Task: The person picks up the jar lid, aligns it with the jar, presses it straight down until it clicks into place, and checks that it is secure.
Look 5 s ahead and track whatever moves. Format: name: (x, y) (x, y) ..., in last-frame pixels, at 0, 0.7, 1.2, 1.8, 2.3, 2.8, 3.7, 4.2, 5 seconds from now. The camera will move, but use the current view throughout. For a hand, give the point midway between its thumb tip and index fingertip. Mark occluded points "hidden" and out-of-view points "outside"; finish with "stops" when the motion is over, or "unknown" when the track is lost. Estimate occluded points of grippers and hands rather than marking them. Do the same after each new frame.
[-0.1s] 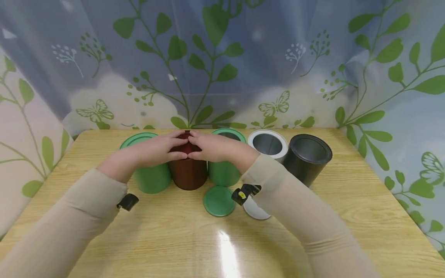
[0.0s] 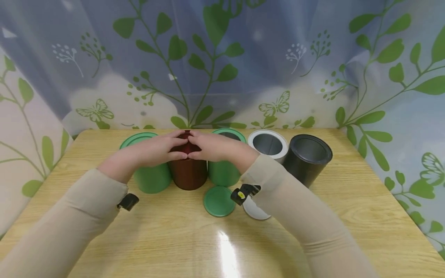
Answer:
left hand: (190, 148) (192, 152) (193, 155) (193, 155) (189, 155) (189, 155) (188, 156) (189, 165) (188, 165)

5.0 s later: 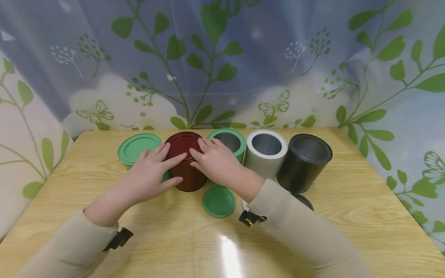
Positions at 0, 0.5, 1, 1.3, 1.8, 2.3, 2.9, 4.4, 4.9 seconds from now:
left hand: (187, 165) (181, 162) (190, 159) (192, 158) (194, 156) (191, 158) (192, 157) (187, 156) (187, 158)

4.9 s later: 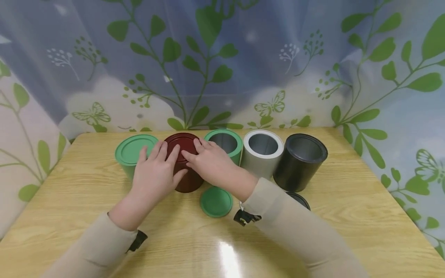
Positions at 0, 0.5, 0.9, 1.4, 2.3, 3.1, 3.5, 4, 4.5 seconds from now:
left hand: (184, 158) (184, 167) (179, 165) (192, 156) (188, 156) (191, 164) (198, 173) (203, 189) (208, 200)
right hand: (187, 158) (188, 157) (192, 155) (192, 156) (188, 157) (195, 160) (204, 166) (214, 178) (223, 192)

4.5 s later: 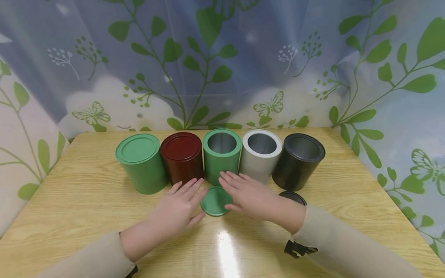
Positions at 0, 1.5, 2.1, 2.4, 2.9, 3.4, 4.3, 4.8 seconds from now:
round green jar lid: (216, 201) (215, 201) (215, 198) (214, 197) (215, 192) (216, 186) (218, 169) (219, 159)
left hand: (207, 199) (213, 204) (212, 201) (211, 200) (211, 196) (213, 191) (213, 176) (213, 166)
right hand: (222, 191) (221, 202) (221, 200) (222, 198) (223, 195) (225, 191) (228, 176) (227, 165)

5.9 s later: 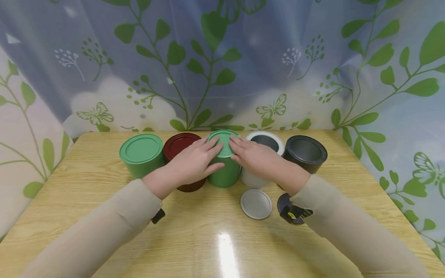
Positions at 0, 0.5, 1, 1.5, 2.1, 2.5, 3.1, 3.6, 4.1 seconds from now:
left hand: (224, 154) (225, 152) (227, 152) (225, 144) stops

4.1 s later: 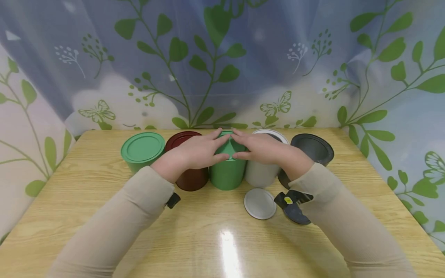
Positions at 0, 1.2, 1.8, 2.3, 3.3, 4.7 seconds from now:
right hand: (231, 145) (232, 147) (232, 151) stops

